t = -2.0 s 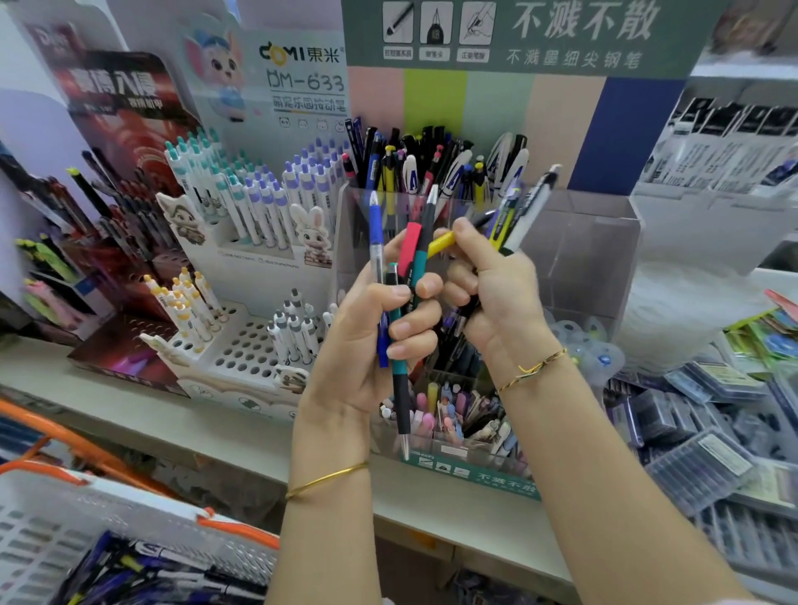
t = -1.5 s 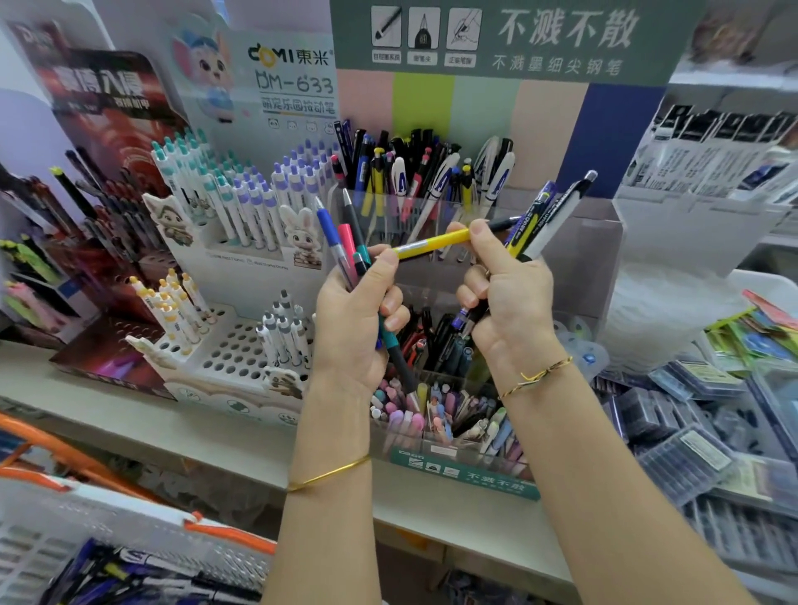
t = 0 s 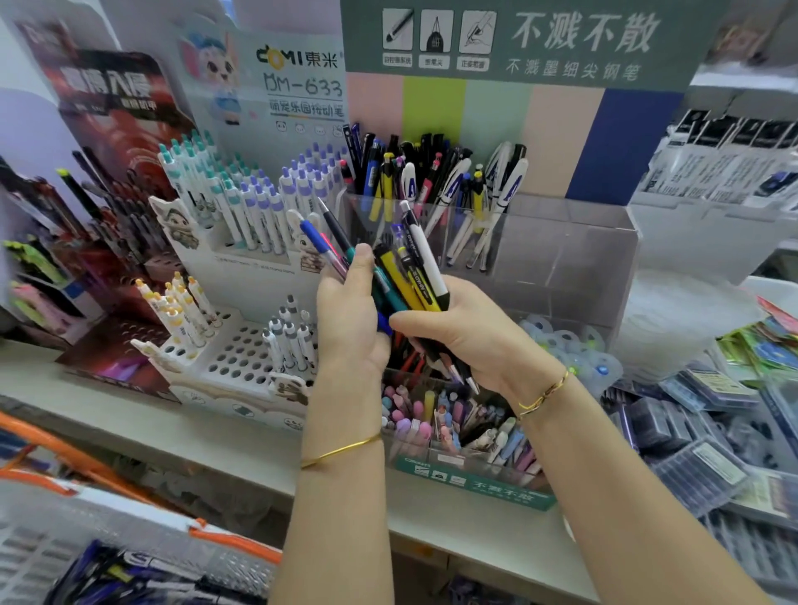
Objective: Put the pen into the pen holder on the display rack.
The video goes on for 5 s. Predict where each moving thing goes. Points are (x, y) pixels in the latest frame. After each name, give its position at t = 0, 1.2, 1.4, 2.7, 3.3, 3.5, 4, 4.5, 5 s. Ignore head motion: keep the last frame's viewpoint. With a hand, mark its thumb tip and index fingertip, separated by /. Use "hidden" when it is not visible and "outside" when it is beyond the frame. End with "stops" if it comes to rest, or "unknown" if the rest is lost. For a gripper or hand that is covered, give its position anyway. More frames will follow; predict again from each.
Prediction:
bunch of assorted colored pens: (424, 299) (503, 251) (482, 267) (455, 283) (404, 274) (380, 285) (372, 313) (258, 434) (122, 590)
pink and black pen: (337, 259) (356, 262) (340, 251) (367, 278) (351, 296) (340, 298) (279, 361) (111, 509) outside
blue pen: (337, 264) (339, 277) (329, 269) (379, 299) (362, 326) (351, 330) (337, 326) (230, 442) (97, 598)
white and black pen: (434, 277) (531, 227) (502, 237) (474, 258) (403, 259) (377, 275) (378, 287) (265, 395) (128, 548)
teal pen with black grip: (387, 289) (414, 277) (405, 279) (444, 270) hidden hidden hidden hidden hidden
left hand: (363, 245)/(372, 252) (381, 281)/(395, 264) (366, 262)/(378, 246) (377, 288)/(400, 283) (366, 302)/(390, 304) (350, 297)/(385, 306) (288, 341)/(324, 325) (154, 453)/(193, 410) outside
right hand: (387, 322)/(392, 304) (461, 245)/(467, 243) (448, 274)/(455, 266) (413, 282)/(423, 277) (392, 303)/(399, 282) (380, 320)/(385, 298) (331, 340)/(340, 325) (226, 449)/(227, 460) outside

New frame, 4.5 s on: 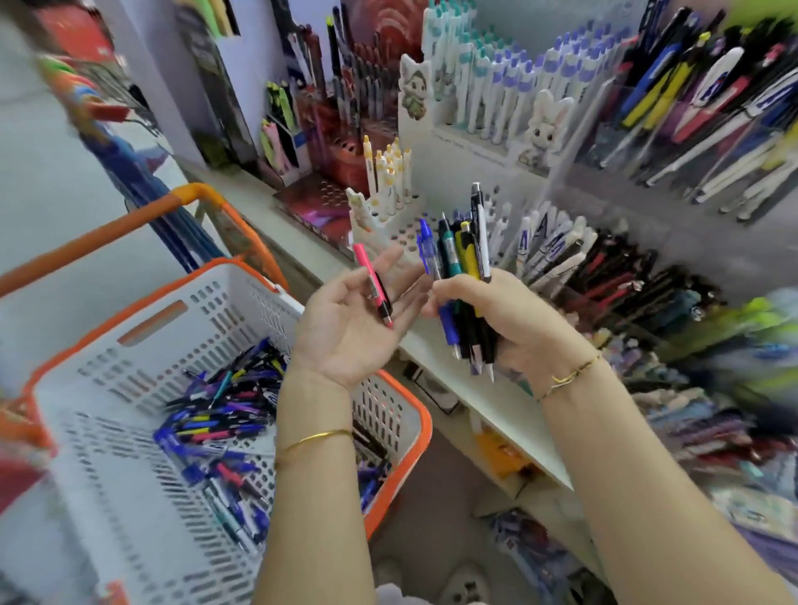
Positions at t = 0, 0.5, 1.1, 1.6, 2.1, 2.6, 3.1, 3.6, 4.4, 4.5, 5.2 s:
bunch of assorted colored pens: (464, 287) (318, 364) (315, 372) (305, 395) (296, 402) (410, 336) (707, 239) outside (789, 149) (747, 128) (748, 123)
pink and black pen: (374, 284) (214, 394) (258, 473) (263, 490) (259, 501) (259, 501) hidden hidden hidden hidden hidden
blue pen: (439, 284) (303, 360) (301, 371) (292, 394) (282, 401) (395, 338) (678, 241) (796, 128) (769, 143) (727, 125) (727, 126)
white and black pen: (483, 256) (329, 338) (321, 350) (309, 370) (302, 374) (421, 302) (742, 176) outside outside outside outside
yellow and black pen: hidden hidden hidden hidden hidden hidden hidden hidden outside (759, 141) (773, 137)
left hand: (382, 268)/(411, 250) (249, 378)/(259, 364) (284, 487)/(286, 476) (273, 505)/(274, 498) (257, 477)/(261, 476) (418, 287)/(438, 306) (751, 198)/(748, 211) outside outside outside outside
right hand: (432, 290)/(435, 297) (290, 371)/(292, 364) (287, 375)/(294, 382) (275, 400)/(284, 411) (267, 405)/(276, 417) (375, 340)/(383, 346) (653, 246)/(641, 251) (782, 143)/(762, 183) outside outside outside

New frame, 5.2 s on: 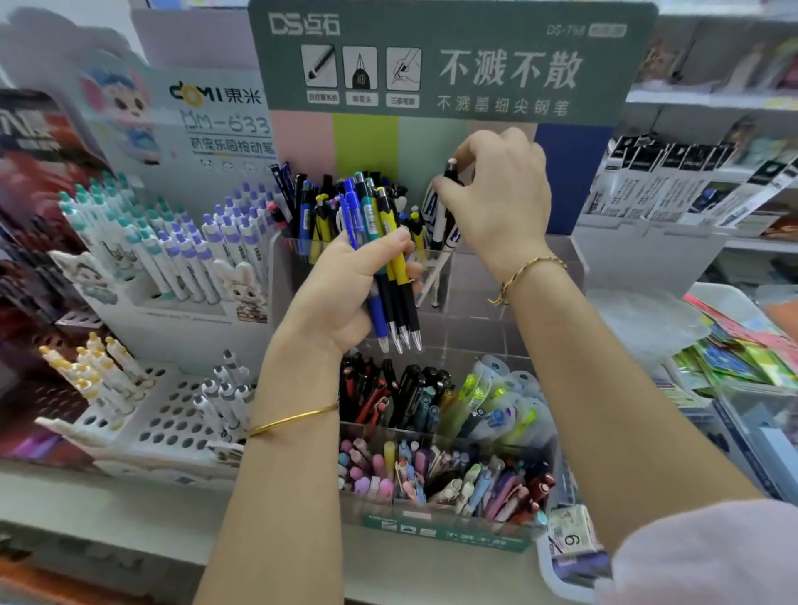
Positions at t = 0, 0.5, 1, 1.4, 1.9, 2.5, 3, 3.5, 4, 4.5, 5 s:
bunch of assorted colored pens: (378, 262) (380, 265) (414, 266) (378, 271) (383, 260) (384, 268) (375, 270) (374, 271) (392, 273) (374, 287) (369, 292)
blue pen: (365, 268) (367, 268) (398, 269) (369, 273) (371, 264) (376, 271) (368, 271) (365, 275) (380, 275) (366, 288) (360, 292)
white and black pen: (441, 225) (437, 253) hidden hidden hidden hidden hidden hidden hidden hidden hidden
yellow and black pen: (400, 267) (405, 270) (447, 262) (471, 184) (447, 219) hidden hidden (436, 244) stops
teal and black pen: hidden hidden hidden hidden (397, 251) (412, 255) (447, 198) (421, 222) (420, 226) stops
yellow pen with black grip: hidden hidden hidden hidden hidden (396, 262) (388, 265) (384, 273) (409, 271) (471, 198) (444, 190)
left hand: (408, 231)/(404, 231) (410, 234)/(410, 234) (441, 237)/(447, 228) (402, 244)/(402, 241) (406, 235)/(404, 228) (410, 240)/(412, 232) (405, 242)/(402, 235) (401, 239)/(400, 236) (426, 239)/(427, 236) (404, 250)/(409, 248) (399, 254)/(404, 253)
right hand: (443, 165)/(461, 151) (429, 209)/(435, 189) (437, 187)/(447, 219) (489, 125)/(484, 134) (458, 153)/(478, 140) (429, 192)/(450, 170) (452, 146)/(467, 138) (412, 179)/(436, 157) (447, 160)/(437, 166) (492, 131)/(497, 143) (451, 137)/(459, 136)

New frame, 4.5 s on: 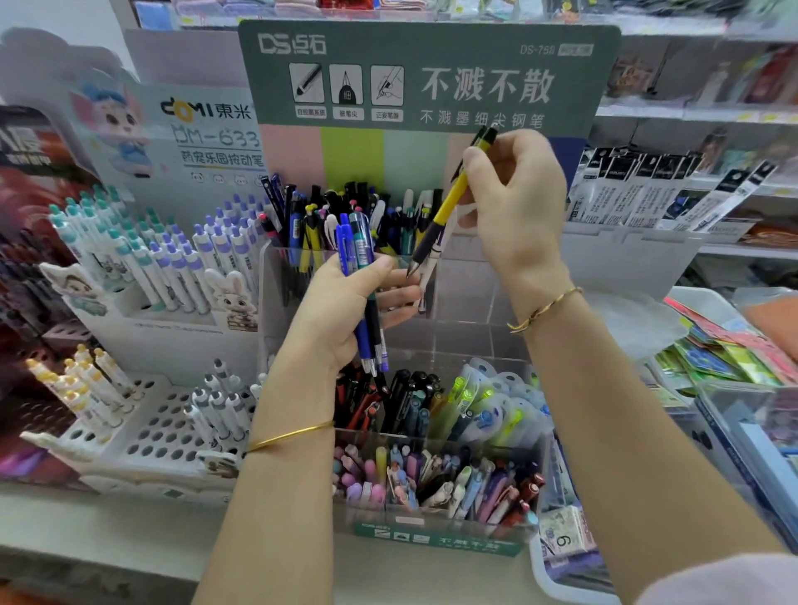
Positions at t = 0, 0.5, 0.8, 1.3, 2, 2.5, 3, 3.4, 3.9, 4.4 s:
bunch of assorted colored pens: (363, 293) (358, 298) (353, 294) (394, 287) (422, 279) (426, 276) (412, 274) (413, 276) (438, 290) (438, 287)
blue pen: (355, 294) (349, 298) (345, 296) (389, 288) (416, 281) (419, 278) (402, 279) (404, 281) (432, 292) (430, 290)
yellow pen with black grip: (449, 203) (424, 197) (424, 192) (538, 186) (561, 252) (572, 173) (481, 244) (505, 242) stops
dark blue translucent pen: hidden hidden hidden (407, 275) (433, 273) (439, 266) (428, 261) (435, 263) (513, 232) (490, 225)
left hand: (391, 256)/(396, 255) (386, 261)/(391, 260) (381, 257)/(388, 256) (429, 254)/(432, 250) (456, 246)/(459, 243) (457, 245)/(462, 241) (442, 251)/(452, 241) (445, 254)/(455, 244) (469, 268)/(482, 266) (467, 268)/(470, 269)
right hand: (472, 143)/(476, 154) (433, 148)/(441, 148) (436, 141)/(442, 143) (584, 137)/(576, 148) (561, 178)/(559, 209) (560, 95)/(551, 132) (457, 204)/(474, 210) (499, 222)/(484, 205) (532, 173)/(533, 190) (488, 198)/(501, 185)

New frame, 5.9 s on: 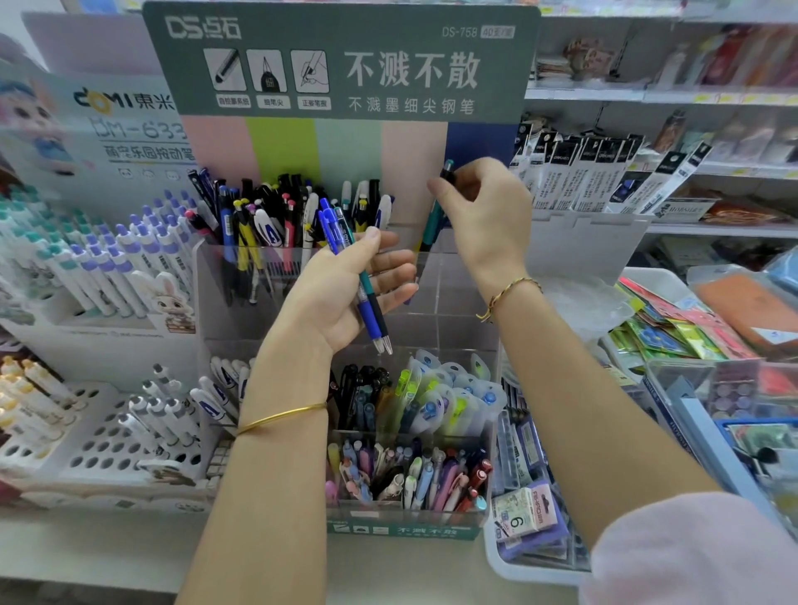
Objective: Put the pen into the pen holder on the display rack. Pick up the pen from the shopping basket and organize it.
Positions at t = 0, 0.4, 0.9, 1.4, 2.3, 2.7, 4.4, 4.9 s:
bunch of assorted colored pens: (357, 277) (383, 279) hidden hidden hidden hidden hidden hidden
blue pen: (352, 277) (381, 281) (372, 286) (384, 278) (436, 218) (412, 218) stops
teal pen with black grip: (433, 225) (402, 246) stops
dark teal and black pen: (364, 281) (391, 279) (465, 186) (431, 247) (413, 255) stops
left hand: (378, 228)/(399, 240) (417, 238)/(432, 259) (406, 247)/(420, 266) (402, 281)/(410, 270) (371, 240)/(423, 281) (340, 237)/(423, 288) unknown
right hand: (432, 173)/(447, 184) (418, 184)/(428, 205) (499, 107)/(507, 132) (421, 205)/(440, 202) (435, 187)/(446, 188) (437, 210)/(448, 207) outside outside

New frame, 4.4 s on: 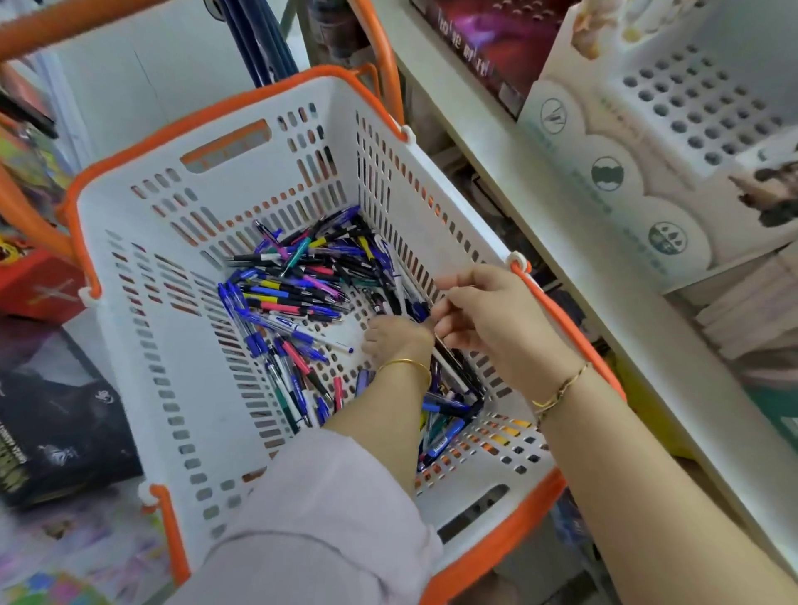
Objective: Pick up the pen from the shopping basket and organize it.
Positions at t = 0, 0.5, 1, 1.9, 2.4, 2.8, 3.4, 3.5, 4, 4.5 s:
bunch of white, black and pink pens: (405, 306) (402, 323) (334, 307) (393, 234) (310, 229) (301, 218) hidden hidden hidden hidden
purple and black pen: hidden hidden (345, 265) (404, 150) (342, 151) (337, 145) outside outside hidden hidden
right hand: (453, 297)/(436, 286) (455, 286)/(440, 280) (432, 274)/(416, 269) (516, 264)/(497, 252) (383, 293)/(394, 294) (418, 277)/(406, 278) outside outside unknown

